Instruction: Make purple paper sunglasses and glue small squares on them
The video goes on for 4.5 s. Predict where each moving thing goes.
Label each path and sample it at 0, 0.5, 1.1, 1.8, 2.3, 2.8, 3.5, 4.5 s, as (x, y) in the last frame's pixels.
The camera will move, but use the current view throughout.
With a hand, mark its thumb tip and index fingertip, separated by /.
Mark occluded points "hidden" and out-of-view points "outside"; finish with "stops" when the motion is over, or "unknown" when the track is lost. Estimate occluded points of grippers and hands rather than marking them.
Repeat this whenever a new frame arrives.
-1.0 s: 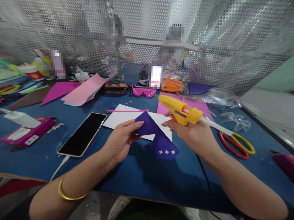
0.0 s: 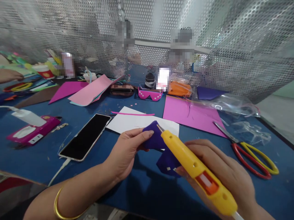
right hand: (180, 162)/(184, 155) (176, 165)/(181, 158) (178, 166)/(182, 162) (179, 166)/(186, 165) (177, 164)/(187, 165) (176, 164)/(187, 165) (176, 163)/(188, 166) (177, 162)/(188, 168)

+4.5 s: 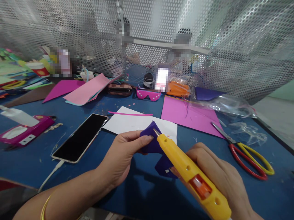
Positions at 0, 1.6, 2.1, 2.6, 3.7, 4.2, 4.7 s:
purple paper sunglasses cutout: (157, 145) (161, 146) (165, 149) (163, 148) (166, 157) (154, 134) (145, 123)
yellow hot glue gun: (191, 173) (200, 174) hidden hidden (203, 169) stops
left hand: (155, 136)/(157, 136) (154, 134)/(156, 135) (155, 135)/(154, 135) (152, 133)/(153, 134) (157, 139)/(157, 140) (140, 121)/(137, 120) (129, 114)/(124, 113)
right hand: (175, 164)/(186, 170) (179, 164)/(184, 159) unknown

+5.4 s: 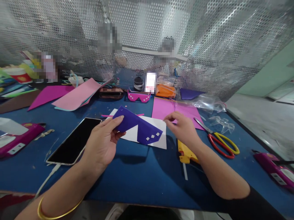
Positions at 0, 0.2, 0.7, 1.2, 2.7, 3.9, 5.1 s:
purple paper sunglasses cutout: (138, 123) (145, 128) (148, 121) (161, 128) (161, 127) (161, 128) (160, 131)
small white paper square: hidden (164, 120) (154, 121) (168, 126) (156, 135) stops
left hand: (127, 116)/(121, 116) (134, 119)/(131, 120) (141, 117)/(141, 118) (150, 117)/(151, 115) (160, 141)/(156, 140) (159, 141)/(155, 142) (159, 143)/(156, 143)
right hand: (168, 121)/(165, 123) (166, 119)/(165, 123) (157, 119)/(158, 123) (174, 126)/(172, 129) (160, 135)/(161, 139) (160, 136)/(161, 138) (157, 136)/(159, 137)

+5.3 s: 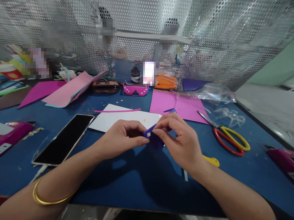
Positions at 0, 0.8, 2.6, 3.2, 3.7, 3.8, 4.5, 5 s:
purple paper sunglasses cutout: (155, 128) (160, 124) (153, 119) (153, 122) stops
yellow hot glue gun: (209, 161) (209, 161) (185, 161) (163, 160) (163, 158) (162, 159) (164, 159) (165, 160)
small white paper square: (149, 134) (151, 118) (135, 111) (136, 113) stops
left hand: (152, 141)/(148, 140) (145, 121)/(141, 124) (139, 119)/(139, 122) (141, 123)/(142, 126) (141, 124)/(144, 123) (142, 124)/(144, 125) (142, 125)/(144, 122) (143, 124)/(144, 124)
right hand: (157, 128)/(156, 132) (168, 116)/(166, 121) (165, 161)/(166, 157) (150, 156)/(154, 153) (150, 156)/(154, 152) (150, 157)/(155, 152) (151, 155)/(156, 153) (151, 156)/(157, 155)

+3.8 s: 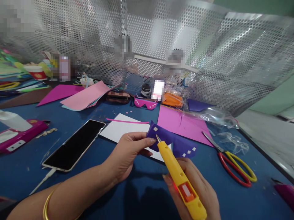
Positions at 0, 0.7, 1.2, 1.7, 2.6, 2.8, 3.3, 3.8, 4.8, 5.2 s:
yellow hot glue gun: (179, 177) (180, 178) (180, 179) (181, 179) (181, 178) (181, 178) (181, 178) (181, 179) (180, 178) (191, 182)
right hand: (167, 173)/(169, 169) (168, 172)/(170, 171) (167, 173)/(171, 173) (168, 171)/(171, 173) (167, 172)/(173, 176) (167, 172)/(174, 176) (167, 172)/(173, 175) (168, 172)/(173, 176) (166, 173)/(172, 177) (174, 177)/(175, 171)

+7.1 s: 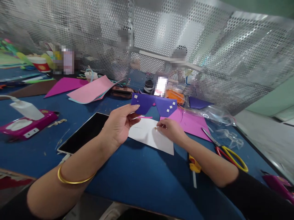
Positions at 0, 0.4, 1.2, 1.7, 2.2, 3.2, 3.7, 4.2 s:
purple paper sunglasses cutout: (155, 103) (158, 106) (160, 109) (160, 110) (161, 111) (161, 112) (163, 115) (165, 116)
small white paper square: (136, 97) (139, 99) (142, 102) (142, 102) (144, 103) (144, 104) (147, 108) (148, 108)
left hand: (142, 105)/(138, 105) (145, 107)/(142, 106) (147, 110)/(143, 109) (147, 111)/(143, 111) (149, 112)/(144, 111) (149, 112)/(145, 112) (153, 117)/(148, 117) (154, 116)/(150, 116)
right hand: (158, 127)/(156, 128) (152, 127)/(152, 124) (153, 125)/(152, 121) (156, 125)/(155, 123) (161, 130)/(159, 128) (167, 136)/(165, 138) (165, 147)/(160, 148) (168, 146)/(162, 146)

